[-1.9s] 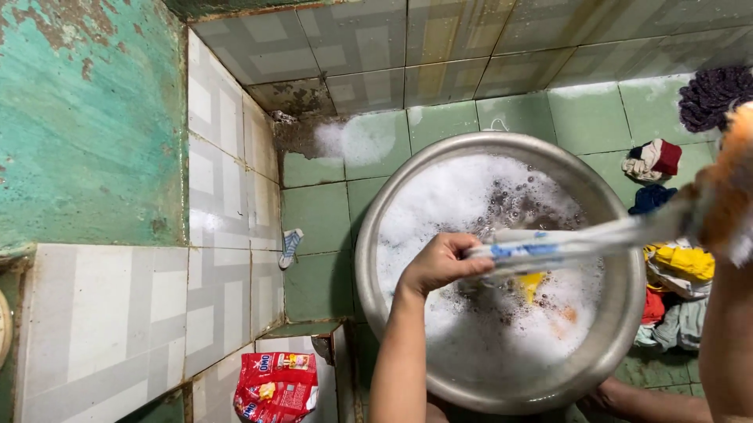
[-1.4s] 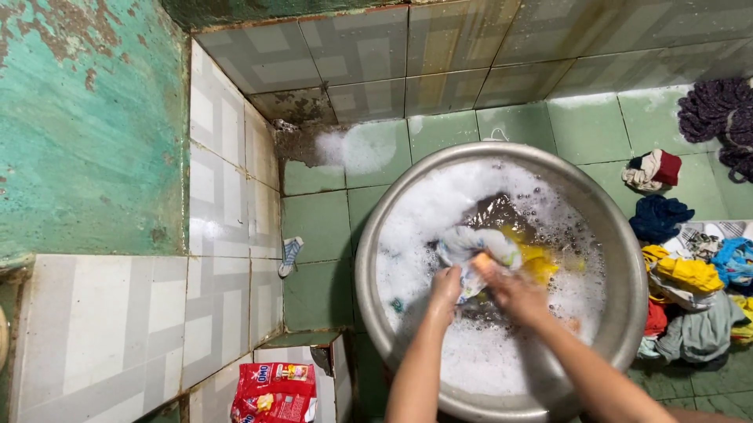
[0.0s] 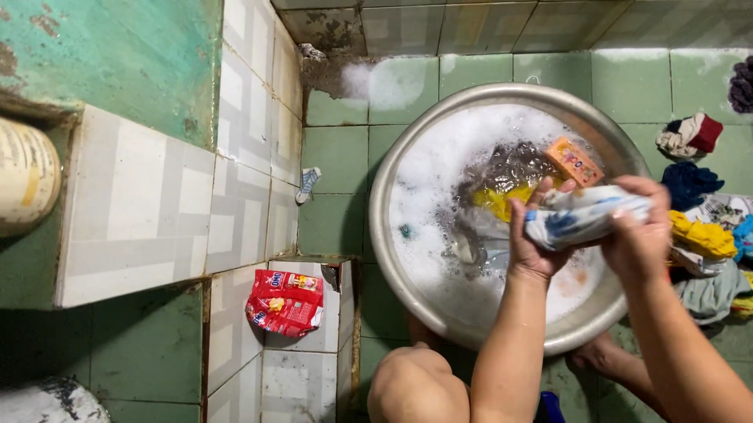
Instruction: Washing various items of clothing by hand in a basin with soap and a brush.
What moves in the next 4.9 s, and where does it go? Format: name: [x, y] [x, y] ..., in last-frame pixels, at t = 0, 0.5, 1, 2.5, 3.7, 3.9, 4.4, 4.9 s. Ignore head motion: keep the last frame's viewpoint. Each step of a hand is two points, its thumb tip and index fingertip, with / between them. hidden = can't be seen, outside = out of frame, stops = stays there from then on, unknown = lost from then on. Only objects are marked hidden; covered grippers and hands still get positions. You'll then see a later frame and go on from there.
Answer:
white cloth with blue print: [585, 216] [524, 242] [570, 226] [734, 256] stops
yellow garment: [504, 201] [504, 201] [504, 201] [583, 145] [557, 163] [580, 118] [587, 123] [487, 204]
light blue garment: hidden hidden hidden [572, 194] [521, 213] [570, 236] [595, 184] [572, 210]
left hand: [513, 199]/[545, 184] [501, 218]/[516, 219] [516, 206]/[516, 193] [481, 201]/[482, 195] [523, 214]/[521, 217] [554, 220]/[523, 188] [475, 202]/[472, 196] [496, 265]/[495, 270]
right hand: [609, 216]/[626, 191] [513, 253]/[523, 252] [604, 219]/[596, 212] [632, 199]/[625, 205] [541, 214]/[541, 215] [601, 191]/[575, 190] [647, 198]/[637, 186] [537, 240]/[543, 221]

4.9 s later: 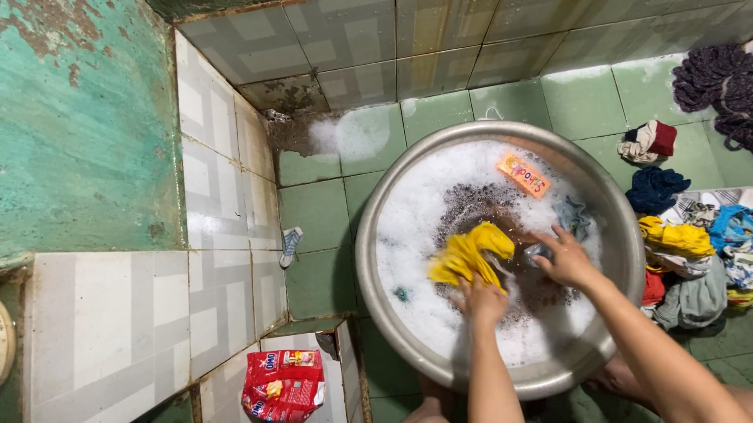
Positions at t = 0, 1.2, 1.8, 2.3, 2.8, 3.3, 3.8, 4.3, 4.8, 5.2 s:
yellow garment: [473, 255] [477, 272] [535, 300] stops
light blue garment: [565, 223] hidden [585, 238] [618, 270] [512, 303] [539, 248] [567, 234] [555, 255] [544, 268] [561, 290]
orange garment: hidden hidden [569, 215] [590, 232] [510, 239] [510, 231] [495, 236] [510, 257] [525, 241] [517, 267]
left hand: [497, 289]/[497, 294] [458, 261]/[460, 260] [489, 233]/[496, 232] [457, 243]/[483, 221] [463, 239]/[495, 213] [498, 231]/[519, 236] [479, 253]/[456, 241] [480, 264]/[482, 264] [475, 239]/[462, 230] [448, 250]/[466, 218]
right hand: [534, 258]/[538, 237] [538, 277]/[529, 253] [629, 196]/[615, 202] [708, 206]/[684, 220] [511, 300]/[495, 265] [530, 243]/[531, 237] [567, 235]/[564, 220] [560, 247]/[565, 237] [559, 257]/[551, 242] [570, 273]/[557, 264]

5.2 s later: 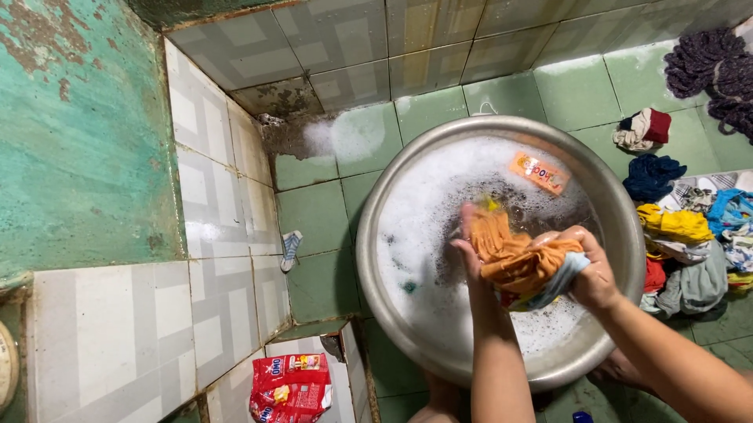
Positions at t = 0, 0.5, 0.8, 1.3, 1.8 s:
light blue garment: [562, 277] [541, 246] [544, 242] [667, 167] [591, 230]
orange garment: [518, 256] [524, 223] [527, 222] [431, 219] [438, 233]
left hand: [448, 243]/[464, 211] [517, 236]/[527, 224] [507, 241]/[509, 254] [438, 232]/[425, 225] [502, 246]/[503, 229]
right hand: [570, 260]/[557, 253] [545, 239]/[544, 211] [572, 217]/[552, 211] [707, 172]/[696, 177] [672, 204]/[672, 207]

